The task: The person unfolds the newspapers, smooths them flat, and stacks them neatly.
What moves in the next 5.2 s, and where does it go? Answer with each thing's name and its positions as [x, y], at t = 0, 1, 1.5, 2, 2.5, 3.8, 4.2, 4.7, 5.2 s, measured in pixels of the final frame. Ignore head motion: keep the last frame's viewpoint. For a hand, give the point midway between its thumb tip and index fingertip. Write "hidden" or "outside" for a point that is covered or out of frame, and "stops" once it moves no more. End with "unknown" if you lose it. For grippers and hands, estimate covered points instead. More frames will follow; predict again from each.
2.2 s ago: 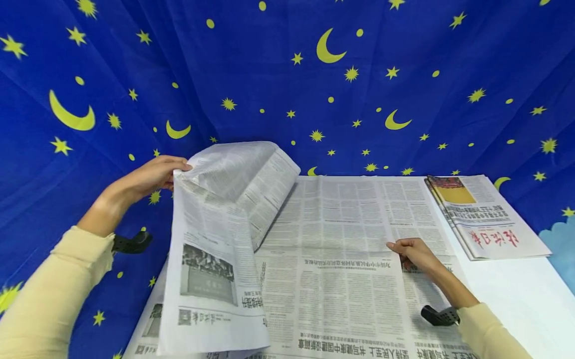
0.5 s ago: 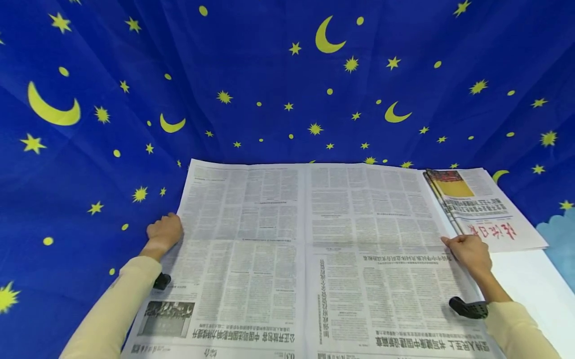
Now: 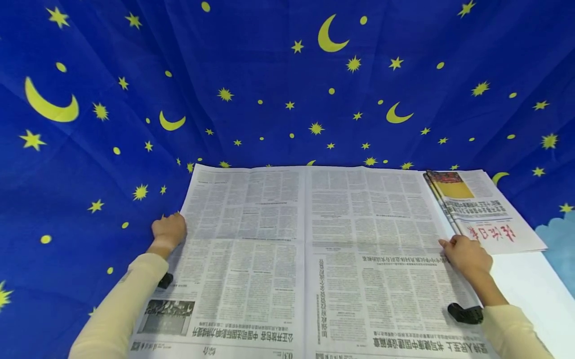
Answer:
newspaper with red masthead: [483, 209] [483, 209] [483, 209] [483, 209] [483, 209] [483, 209] [483, 209] [481, 209] [471, 217]
left hand: [174, 223] [174, 217] [228, 213] [292, 242] [292, 242] [376, 244] [373, 247] [401, 247] [410, 244]
right hand: [446, 247] [450, 249] [427, 249] [377, 249] [401, 250] [439, 242] [460, 236] [470, 243] [461, 250]

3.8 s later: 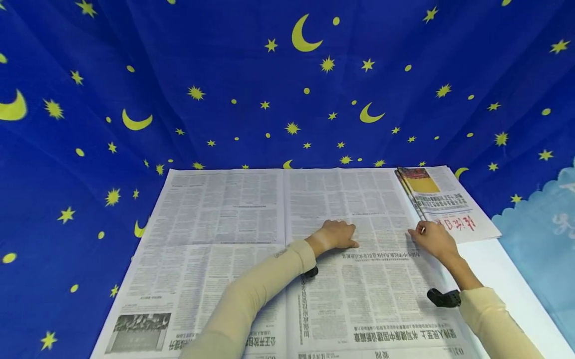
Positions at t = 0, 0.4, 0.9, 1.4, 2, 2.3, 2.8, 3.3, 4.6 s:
newspaper with red masthead: [445, 202] [445, 202] [446, 203] [438, 211] [405, 229] [397, 234] [370, 236] [332, 244] [314, 263]
left hand: [353, 241] [350, 244] [377, 243] [384, 239] [382, 233] [370, 238] [339, 244] [300, 254] [275, 268]
right hand: [410, 235] [429, 229] [437, 235] [430, 243] [397, 264] [379, 263] [361, 268] [366, 255] [339, 266]

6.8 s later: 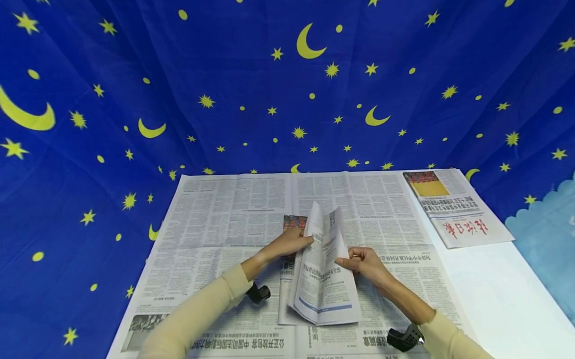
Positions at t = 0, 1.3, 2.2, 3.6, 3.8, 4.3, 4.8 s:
newspaper with red masthead: [321, 265] [297, 258] [301, 270] stops
left hand: [310, 245] [224, 241] [224, 266] [236, 284] [236, 284] [238, 273] [239, 264]
right hand: [341, 264] [362, 263] [366, 273] [360, 277] [347, 283] [284, 302] [272, 305]

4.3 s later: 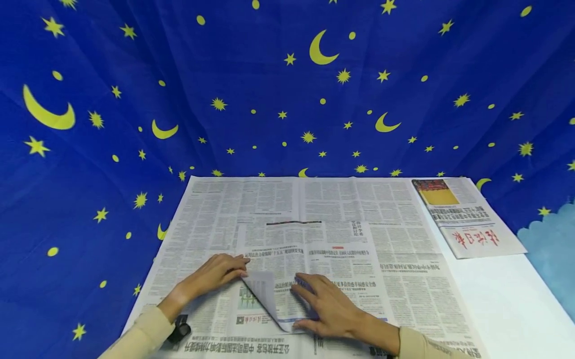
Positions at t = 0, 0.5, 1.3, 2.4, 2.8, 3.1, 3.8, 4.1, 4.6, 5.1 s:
newspaper with red masthead: [307, 274] [307, 274] [310, 272] [311, 269] [312, 269] [312, 270] [310, 264] [311, 257] [309, 251] [305, 247]
left hand: [244, 275] [245, 266] [241, 273] [238, 266] [237, 263] [242, 262] [238, 243] [238, 231] [229, 216] [243, 190]
right hand: [290, 306] [278, 308] [290, 305] [378, 282] [386, 274] [388, 263] [372, 237] [373, 234] [377, 226] [365, 212]

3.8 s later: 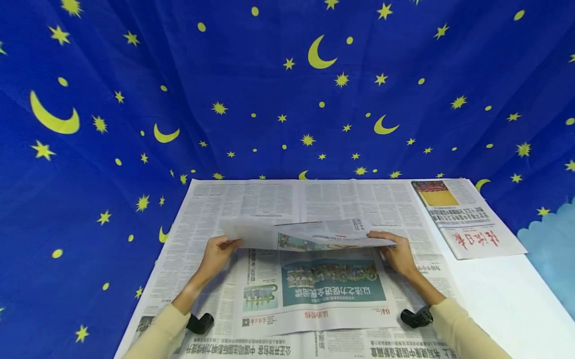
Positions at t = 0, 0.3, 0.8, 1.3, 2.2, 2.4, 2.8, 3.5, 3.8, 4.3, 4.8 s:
newspaper with red masthead: [311, 265] [311, 258] [310, 252] stops
left hand: [238, 245] [238, 233] [229, 218] [244, 192] [242, 220] [244, 220] [245, 218] [319, 230] [342, 238] [348, 236] [358, 237]
right hand: [372, 238] [373, 235] [376, 227] [365, 213] [364, 222] [365, 223] [368, 232] [370, 236] [370, 235] [369, 247] [366, 246]

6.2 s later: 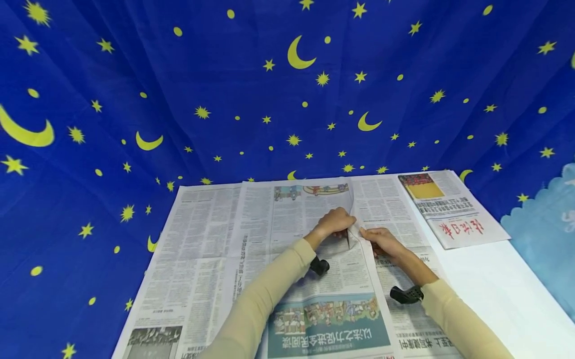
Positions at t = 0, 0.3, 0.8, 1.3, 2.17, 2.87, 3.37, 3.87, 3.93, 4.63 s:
newspaper with red masthead: [303, 252] [304, 252] [304, 250] [298, 251] [279, 251] [264, 253] [265, 259] [273, 257] [276, 257] [289, 255]
left hand: [348, 227] [342, 221] [327, 209] [292, 193] [233, 192] [188, 188] unknown
right hand: [358, 236] [360, 234] [359, 240] [361, 241] [363, 241] [380, 237] [390, 236] [405, 238] [408, 238] [418, 240]

